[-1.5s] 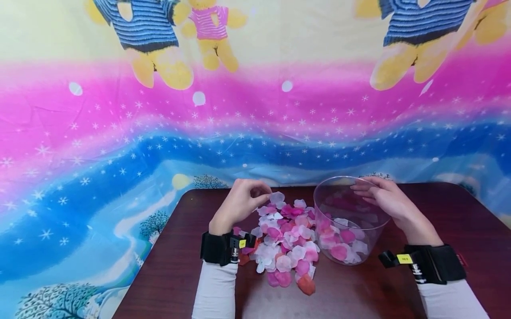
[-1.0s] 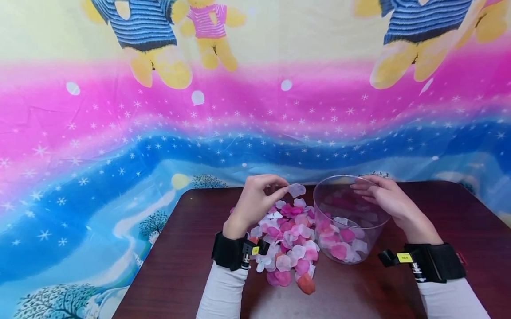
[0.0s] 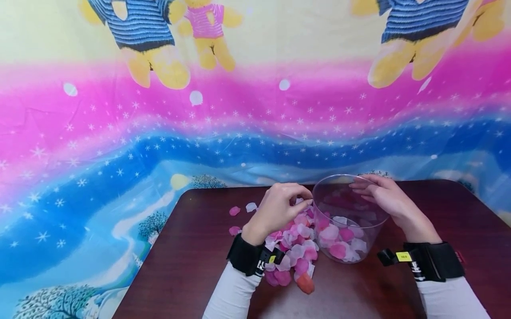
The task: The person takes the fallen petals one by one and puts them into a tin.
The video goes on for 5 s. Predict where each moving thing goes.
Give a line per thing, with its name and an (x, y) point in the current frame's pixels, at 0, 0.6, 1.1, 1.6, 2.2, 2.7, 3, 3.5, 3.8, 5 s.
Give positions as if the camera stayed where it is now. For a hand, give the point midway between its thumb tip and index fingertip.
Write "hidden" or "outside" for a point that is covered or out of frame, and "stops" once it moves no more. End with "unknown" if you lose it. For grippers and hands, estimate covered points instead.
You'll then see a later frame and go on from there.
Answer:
magenta petal: hidden hidden hidden hidden (279, 192) (323, 196) (330, 204) (327, 233) stops
left hand: (311, 201) (266, 204) (283, 218) (282, 218) (277, 193) (316, 200) (323, 207) (297, 195) (274, 207) (274, 217)

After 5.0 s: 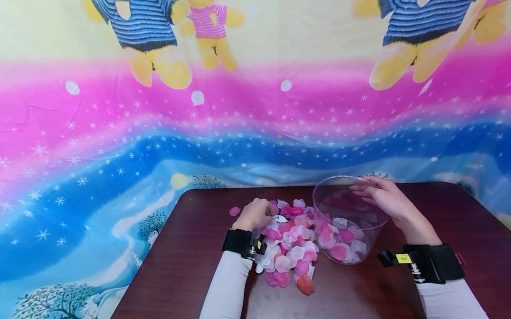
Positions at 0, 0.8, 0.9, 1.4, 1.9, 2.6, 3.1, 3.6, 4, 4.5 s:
bright white petal: (280, 219) (281, 198) (288, 194) (324, 200) (324, 240) stops
left hand: (274, 217) (276, 195) (281, 192) (314, 197) (318, 199) (273, 183) (243, 201) (237, 218) stops

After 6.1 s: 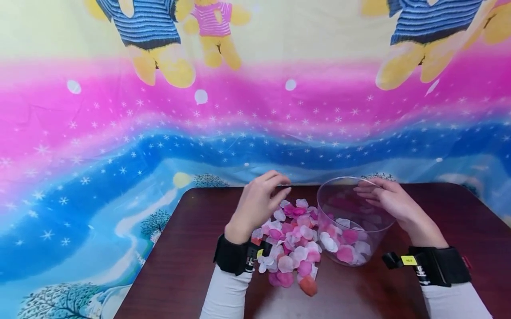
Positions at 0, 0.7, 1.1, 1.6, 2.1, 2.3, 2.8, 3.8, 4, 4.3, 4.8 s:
translucent white petal: hidden hidden hidden hidden hidden (275, 232) (272, 207) (335, 213) (334, 228) stops
left hand: (293, 188) (274, 184) (270, 223) (278, 245) (277, 248) (273, 241) (272, 208) (332, 197) (323, 193) (294, 192) (270, 223)
right hand: (365, 184) (366, 193) (362, 191) (362, 190) (363, 191) stops

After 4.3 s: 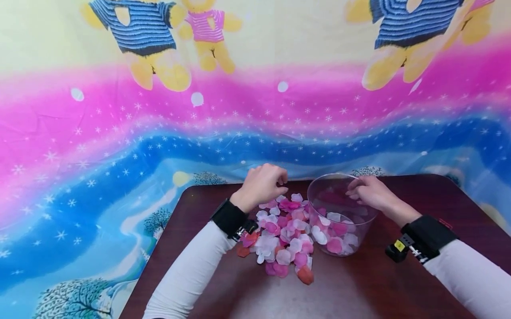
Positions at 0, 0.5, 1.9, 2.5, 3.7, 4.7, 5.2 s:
magenta petal: hidden hidden (290, 176) (325, 199) (322, 213) (322, 213) hidden
red petal: (252, 237) (252, 237) (252, 237) hidden (250, 234) (270, 196) (328, 188)
left hand: (287, 188) (266, 217) (290, 181) (320, 189) (254, 238) (272, 202) (325, 196)

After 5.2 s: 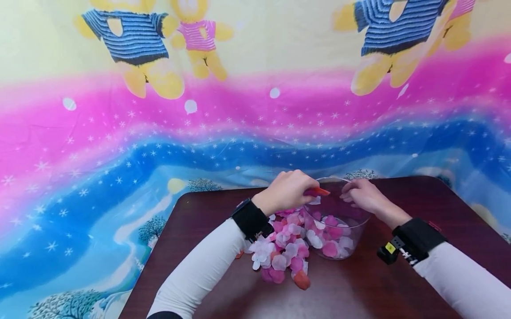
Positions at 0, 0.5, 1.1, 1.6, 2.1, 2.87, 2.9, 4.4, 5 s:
bunch of white petals: (262, 252) (262, 252) (262, 252) (264, 247) (257, 227) (319, 195) (322, 196) (325, 220) (325, 220)
left hand: (318, 199) (303, 197) (260, 244) (268, 252) (259, 229) (321, 194) (322, 195) (279, 250) (280, 249)

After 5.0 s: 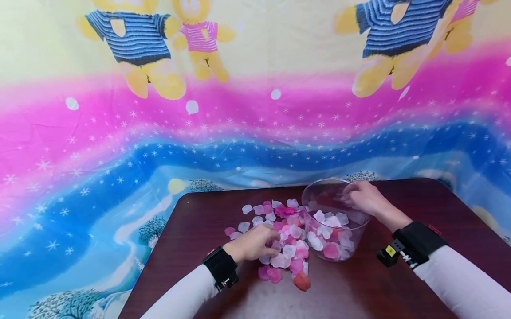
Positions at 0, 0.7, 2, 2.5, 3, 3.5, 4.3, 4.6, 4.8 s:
bunch of white and red petals: hidden hidden (277, 258) (277, 258) (274, 250) (267, 215) (324, 194) (330, 223) (330, 223)
left hand: (281, 250) (272, 242) (296, 200) (275, 253) (276, 257) (266, 221) (321, 198) (313, 195) (295, 197)

